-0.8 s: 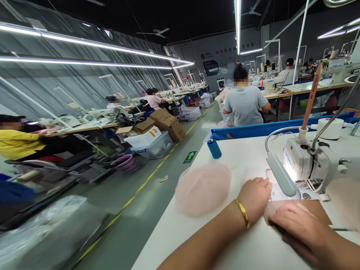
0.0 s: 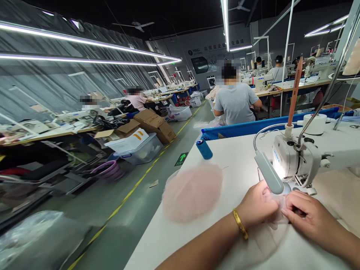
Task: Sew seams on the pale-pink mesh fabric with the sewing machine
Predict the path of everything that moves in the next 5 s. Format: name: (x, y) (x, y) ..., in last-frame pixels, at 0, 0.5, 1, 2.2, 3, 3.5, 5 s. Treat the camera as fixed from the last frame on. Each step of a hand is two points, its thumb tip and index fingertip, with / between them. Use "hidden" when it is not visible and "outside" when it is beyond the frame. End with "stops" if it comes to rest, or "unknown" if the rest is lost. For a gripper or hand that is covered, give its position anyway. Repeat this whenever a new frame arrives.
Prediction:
left hand: (274, 205)/(274, 198) (283, 206)/(275, 207) (283, 204)/(276, 208) (283, 204)/(279, 209) (283, 205)/(277, 211) (281, 203)/(276, 209) (291, 211)/(283, 205)
right hand: (285, 208)/(296, 221) (289, 200)/(289, 206) (285, 206)/(298, 219) (286, 202)/(287, 208) (284, 202)/(288, 209) (286, 203)/(289, 207) (286, 201)/(289, 212)

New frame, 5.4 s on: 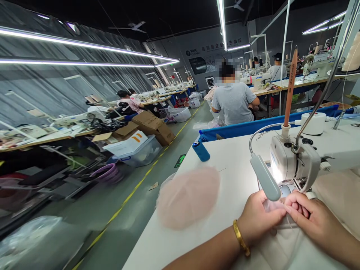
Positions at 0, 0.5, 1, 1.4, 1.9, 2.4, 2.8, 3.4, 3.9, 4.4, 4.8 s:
pale-pink mesh fabric piece: (281, 222) (281, 222) (281, 222) (282, 223) (282, 223) (283, 224) (284, 222) (286, 215) (286, 214) (284, 209) (281, 201)
left hand: (289, 215)/(281, 207) (289, 215)/(282, 210) (291, 215)/(282, 206) (290, 213)/(283, 208) (287, 212)/(282, 209) (278, 208)/(278, 206) (280, 206)/(283, 214) (284, 216)/(281, 213) (282, 212)/(281, 212) (275, 222)/(281, 220) (277, 201)/(286, 203)
right hand: (287, 205)/(289, 218) (287, 205)/(290, 219) (287, 206)/(289, 217) (288, 207)/(291, 218) (288, 207)/(291, 218) (287, 203)/(290, 211) (284, 201)/(288, 207) (296, 204)/(285, 204) (298, 203)/(284, 196) (294, 209)/(287, 213) (294, 198)/(285, 196)

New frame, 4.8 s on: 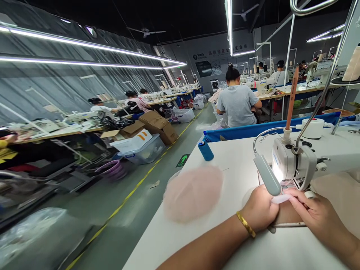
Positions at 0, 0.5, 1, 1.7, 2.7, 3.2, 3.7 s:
pale-pink mesh fabric piece: (281, 200) (283, 209) (285, 211) (285, 209) (282, 199) (279, 205) (285, 206)
left hand: (277, 201)/(285, 202) (284, 214)/(282, 220) (280, 221)/(281, 226) (277, 217)/(278, 225) (279, 205)/(274, 212) (270, 194)/(267, 201) (285, 221)/(277, 219)
right hand: (293, 197)/(284, 196) (293, 212)/(288, 218) (298, 213)/(292, 219) (300, 210)/(289, 212) (299, 202)/(284, 197) (303, 205)/(291, 203) (305, 207)/(291, 205)

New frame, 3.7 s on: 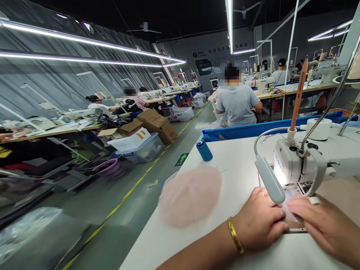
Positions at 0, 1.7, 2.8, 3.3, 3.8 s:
pale-pink mesh fabric piece: (287, 210) (284, 205) (189, 194) (189, 200) (189, 200)
left hand: (287, 227)/(279, 224) (281, 212)/(281, 214) (231, 160)/(230, 162) (189, 165)/(184, 155) unknown

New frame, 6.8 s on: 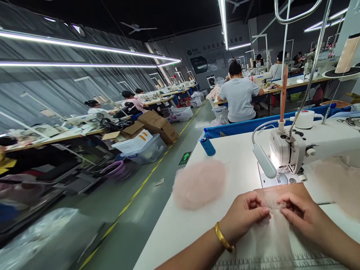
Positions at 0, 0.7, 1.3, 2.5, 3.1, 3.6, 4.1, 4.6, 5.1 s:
pale-pink mesh fabric piece: (273, 224) (284, 218) (281, 211) stops
left hand: (273, 212)/(262, 213) (281, 202)/(277, 200) (284, 195)/(276, 197) (287, 201)/(277, 198) (285, 202)/(278, 197) (282, 201)/(275, 199) (287, 198)/(276, 196) (288, 196)/(279, 198) (286, 197)/(280, 199)
right hand: (282, 209)/(278, 208) (291, 203)/(295, 204) (283, 194)/(286, 200) (284, 193)/(287, 203) (284, 194)/(286, 204) (284, 194)/(286, 204) (284, 194)/(287, 204) (284, 195)/(283, 199) (286, 194)/(287, 202)

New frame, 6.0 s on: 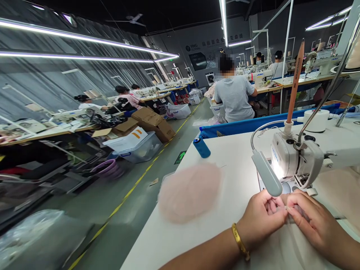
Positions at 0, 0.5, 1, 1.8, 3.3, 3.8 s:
left hand: (288, 217)/(281, 211) (289, 216)/(279, 211) (292, 213)/(285, 214) (285, 209)/(289, 212) (293, 218)/(279, 212) (289, 215)/(282, 209)

